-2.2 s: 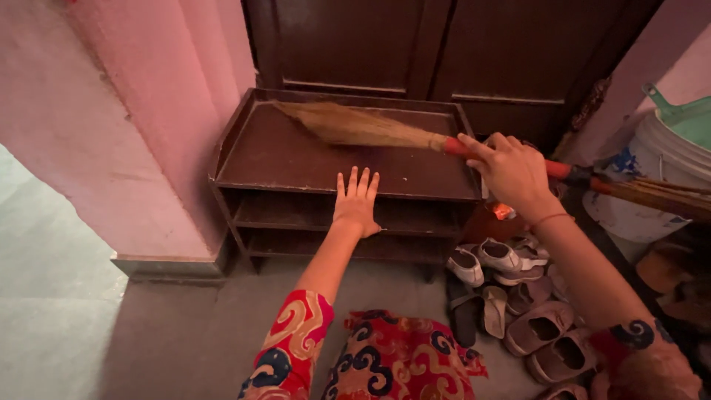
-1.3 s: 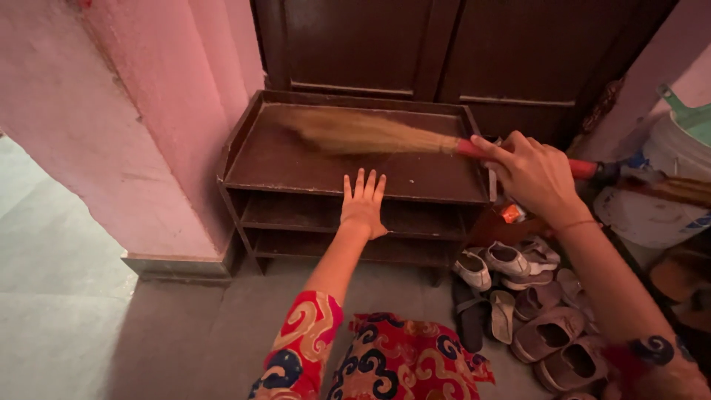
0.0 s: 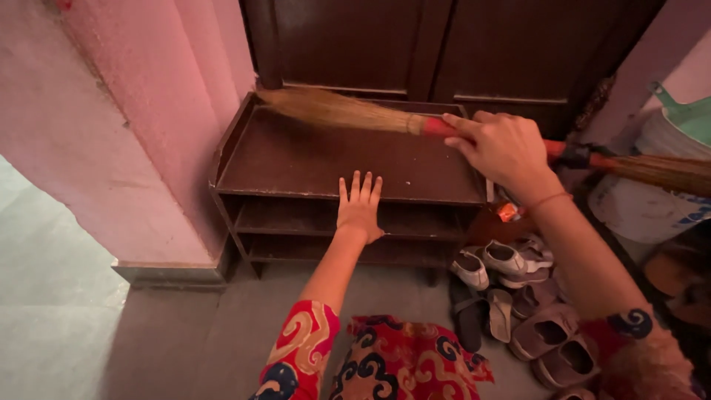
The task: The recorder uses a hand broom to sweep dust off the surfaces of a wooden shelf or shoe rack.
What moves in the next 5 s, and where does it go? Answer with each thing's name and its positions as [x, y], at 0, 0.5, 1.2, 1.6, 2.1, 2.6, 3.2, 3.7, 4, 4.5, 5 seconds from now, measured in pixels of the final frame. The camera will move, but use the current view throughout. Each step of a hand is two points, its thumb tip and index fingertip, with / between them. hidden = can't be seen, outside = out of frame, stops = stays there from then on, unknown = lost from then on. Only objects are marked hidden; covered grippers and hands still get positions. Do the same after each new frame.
straw hand broom with red handle: [438, 127] [398, 177] [446, 151] [423, 177] [481, 162] [448, 163] [484, 162] [451, 172] [463, 158] [450, 168] [482, 159]
right hand: [446, 142]/[444, 116] [417, 202]/[399, 166] [459, 171]/[450, 146] [444, 203]/[423, 165] [527, 175]/[492, 146] [470, 181]/[458, 151] [516, 182]/[499, 148] [467, 194]/[453, 163] [480, 180]/[468, 148] [466, 190]/[457, 159] [493, 182]/[491, 150]

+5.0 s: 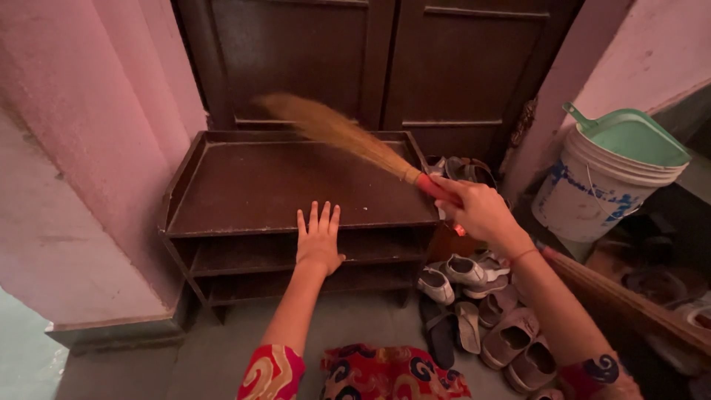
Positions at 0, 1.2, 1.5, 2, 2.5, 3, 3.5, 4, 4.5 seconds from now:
straw hand broom with red handle: [427, 184] [432, 194] [426, 206] [488, 187] [440, 210] [469, 206] [448, 211] [485, 197] [404, 200]
right hand: [439, 205]/[434, 175] [441, 214]/[434, 183] [438, 224]/[429, 197] [493, 209]/[493, 177] [454, 231]/[445, 204] [483, 228]/[476, 198] [461, 232]/[455, 204] [491, 218]/[495, 186] [416, 221]/[406, 191]

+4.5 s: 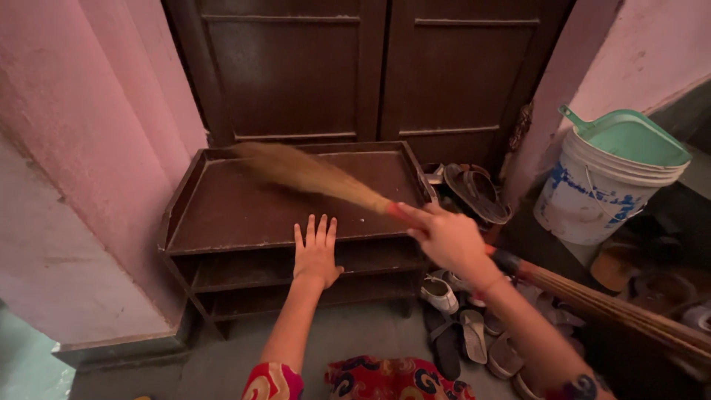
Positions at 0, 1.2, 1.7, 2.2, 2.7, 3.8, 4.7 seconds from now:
straw hand broom with red handle: [398, 211] [515, 150] [427, 186] [441, 201] [476, 189] [401, 203] [477, 191]
right hand: [410, 232]/[399, 202] [540, 176]/[523, 143] [446, 206]/[431, 180] [457, 216]/[441, 195] [493, 211]/[482, 179] [413, 221]/[402, 196] [490, 217]/[484, 180]

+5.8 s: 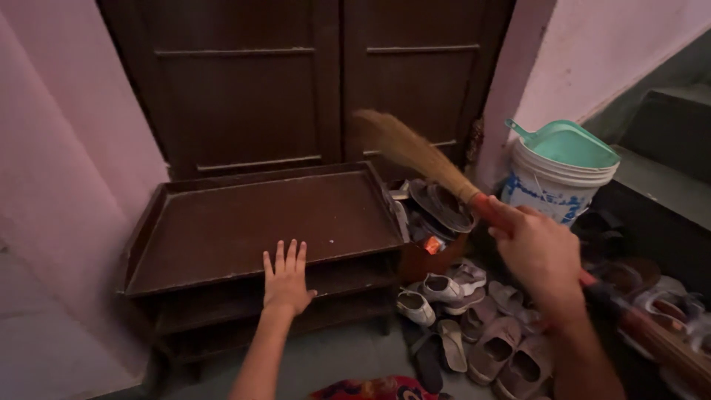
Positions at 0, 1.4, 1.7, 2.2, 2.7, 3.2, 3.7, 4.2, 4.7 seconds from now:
straw hand broom with red handle: [483, 204] [428, 303] [448, 306] [415, 324] [401, 306] [421, 289] [427, 291] [429, 332] [479, 374]
left hand: [315, 293]/[302, 243] [208, 295]/[175, 275] [190, 310]/[155, 281] [193, 330]/[156, 284] [191, 332]/[154, 285] [194, 332]/[157, 284] [192, 336]/[154, 285] [191, 334]/[154, 285] [173, 343]/[157, 285]
right hand: [494, 233]/[491, 200] [445, 336]/[430, 294] [468, 339]/[455, 294] [436, 360]/[420, 312] [420, 337]/[406, 304] [440, 321]/[427, 288] [447, 321]/[435, 287] [448, 364]/[437, 322] outside/[491, 366]

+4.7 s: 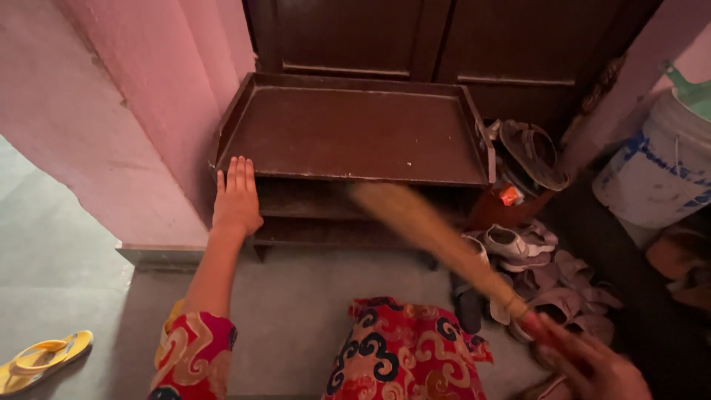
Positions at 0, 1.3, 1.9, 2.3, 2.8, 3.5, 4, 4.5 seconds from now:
straw hand broom with red handle: [533, 323] [511, 294] [500, 308] [498, 314] [514, 300] [513, 297] [480, 308] [504, 295]
left hand: [254, 214]/[246, 160] [257, 214]/[245, 159] [263, 215]/[247, 161] [261, 213]/[246, 159] [265, 214]/[247, 160] stops
right hand: [548, 359]/[550, 320] [518, 326]/[522, 289] [509, 332]/[514, 306] [510, 339]/[515, 313] [520, 321]/[525, 297] [515, 315]/[523, 289] [487, 331]/[488, 304] [509, 321]/[518, 294]

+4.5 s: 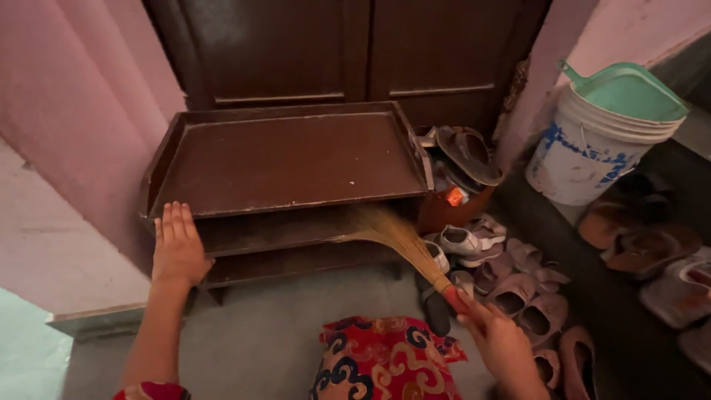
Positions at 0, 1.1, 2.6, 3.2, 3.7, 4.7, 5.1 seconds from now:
straw hand broom with red handle: [453, 296] [417, 321] [425, 307] [445, 290] [414, 302] [431, 294] [418, 307]
right hand: [461, 320]/[465, 292] [429, 340]/[420, 311] [436, 332]/[430, 302] [457, 318]/[450, 286] [426, 327]/[420, 296] [442, 317]/[439, 288] [430, 310]/[427, 285]

